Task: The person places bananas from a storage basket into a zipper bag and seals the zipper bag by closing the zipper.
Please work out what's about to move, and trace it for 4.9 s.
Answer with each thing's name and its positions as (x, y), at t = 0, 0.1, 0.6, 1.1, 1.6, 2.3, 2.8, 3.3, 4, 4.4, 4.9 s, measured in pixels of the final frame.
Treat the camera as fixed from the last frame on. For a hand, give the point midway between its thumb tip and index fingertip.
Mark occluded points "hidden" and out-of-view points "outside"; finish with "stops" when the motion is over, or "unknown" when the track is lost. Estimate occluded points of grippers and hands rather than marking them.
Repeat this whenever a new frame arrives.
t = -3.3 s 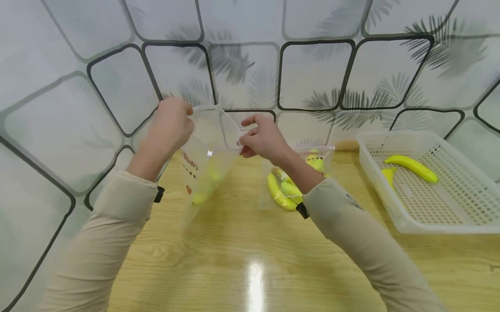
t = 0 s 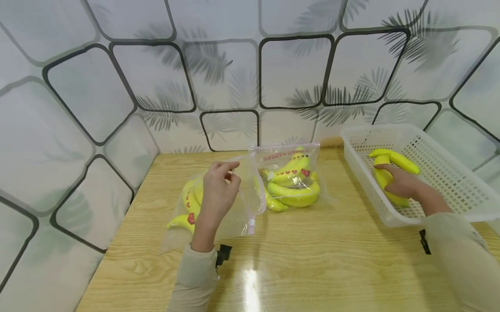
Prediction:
yellow banana: (387, 182) (390, 181) (398, 145) (354, 142) (306, 163) (278, 189) (264, 195) (260, 199) (262, 201) (261, 199) (258, 193)
right hand: (381, 177) (383, 172) (389, 145) (356, 145) (313, 165) (277, 197) (266, 212) (267, 210) (270, 205) (267, 203) (271, 202)

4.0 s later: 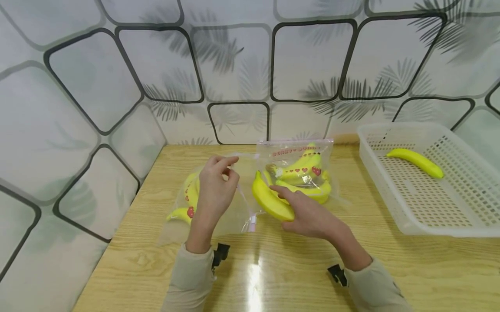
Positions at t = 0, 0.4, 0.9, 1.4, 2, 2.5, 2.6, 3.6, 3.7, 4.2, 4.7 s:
yellow banana: (269, 200) (268, 199) (265, 191) (262, 190) (259, 192) (259, 194) (259, 193) (258, 196) (258, 196) (245, 198) (236, 197)
right hand: (277, 205) (274, 203) (278, 201) (278, 197) (277, 196) (275, 197) (275, 196) (277, 187) (277, 187) (275, 191) (266, 183)

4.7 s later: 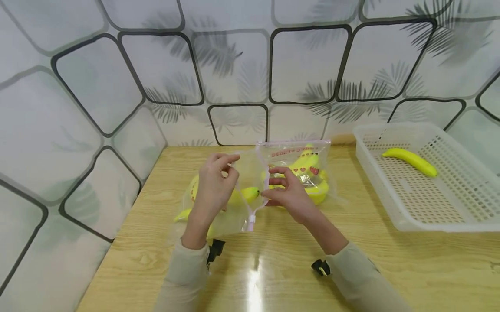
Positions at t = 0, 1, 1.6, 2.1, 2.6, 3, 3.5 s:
clear zipper bag with bananas: (222, 196) (213, 182) (227, 180) (234, 188) (234, 189) (227, 188) (212, 195)
yellow banana: (237, 197) (219, 188) (236, 186) (241, 193) (242, 194) (235, 193) hidden
left hand: (236, 164) (203, 135) (199, 123) (201, 137) (203, 137) (204, 131) (222, 143)
right hand: (266, 182) (245, 160) (247, 131) (242, 134) (241, 137) (254, 149) (264, 173)

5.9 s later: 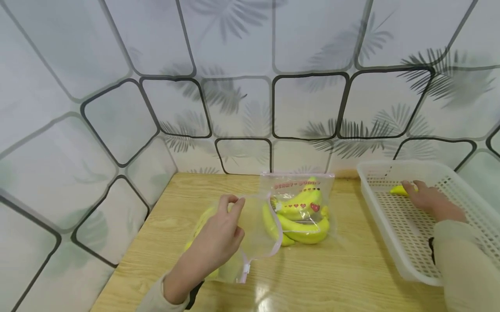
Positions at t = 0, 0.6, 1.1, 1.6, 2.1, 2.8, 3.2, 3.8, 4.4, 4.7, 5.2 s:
clear zipper bag with bananas: (233, 240) (235, 239) (236, 238) (234, 238) (233, 234) (234, 232) (236, 230) (236, 228) (233, 231) (235, 232) (236, 234)
yellow banana: hidden hidden hidden hidden (411, 180) (398, 157) (379, 143) (341, 166) (305, 203) (303, 207) (304, 214)
left hand: (240, 213) (243, 211) (243, 210) (241, 209) (239, 204) (240, 200) (244, 196) (245, 194) (252, 199) (253, 201) (257, 203)

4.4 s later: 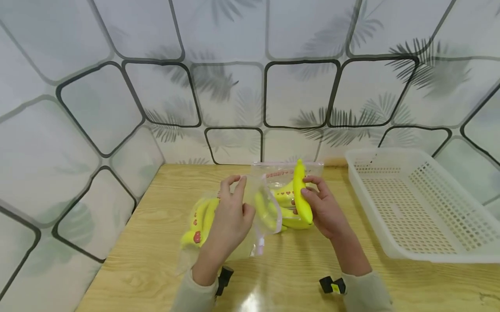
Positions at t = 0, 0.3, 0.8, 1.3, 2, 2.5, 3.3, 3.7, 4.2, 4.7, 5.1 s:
yellow banana: (301, 192) (299, 196) (298, 202) (295, 208) (292, 198) (289, 198) (282, 200) (280, 201) (279, 202) stops
right hand: (304, 185) (299, 188) (299, 191) (294, 195) (296, 188) (294, 190) (287, 192) (287, 193) (287, 193) (291, 193) (287, 200)

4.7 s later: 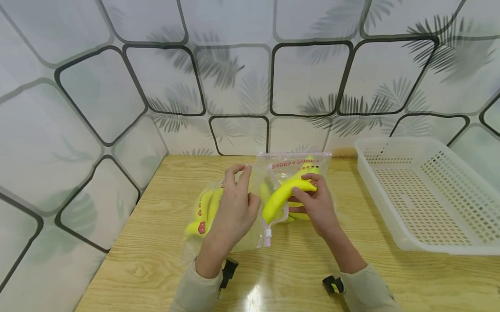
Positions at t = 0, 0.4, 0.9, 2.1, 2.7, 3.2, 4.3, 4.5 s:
yellow banana: (283, 192) (281, 195) (278, 198) (268, 205) (260, 208) (244, 200) (230, 199) (232, 197)
left hand: (251, 180) (250, 180) (250, 180) (248, 179) (245, 179) (224, 165) (211, 156) (213, 157)
right hand: (297, 184) (293, 191) (289, 197) (280, 205) (283, 199) (269, 182) (250, 158) (250, 157)

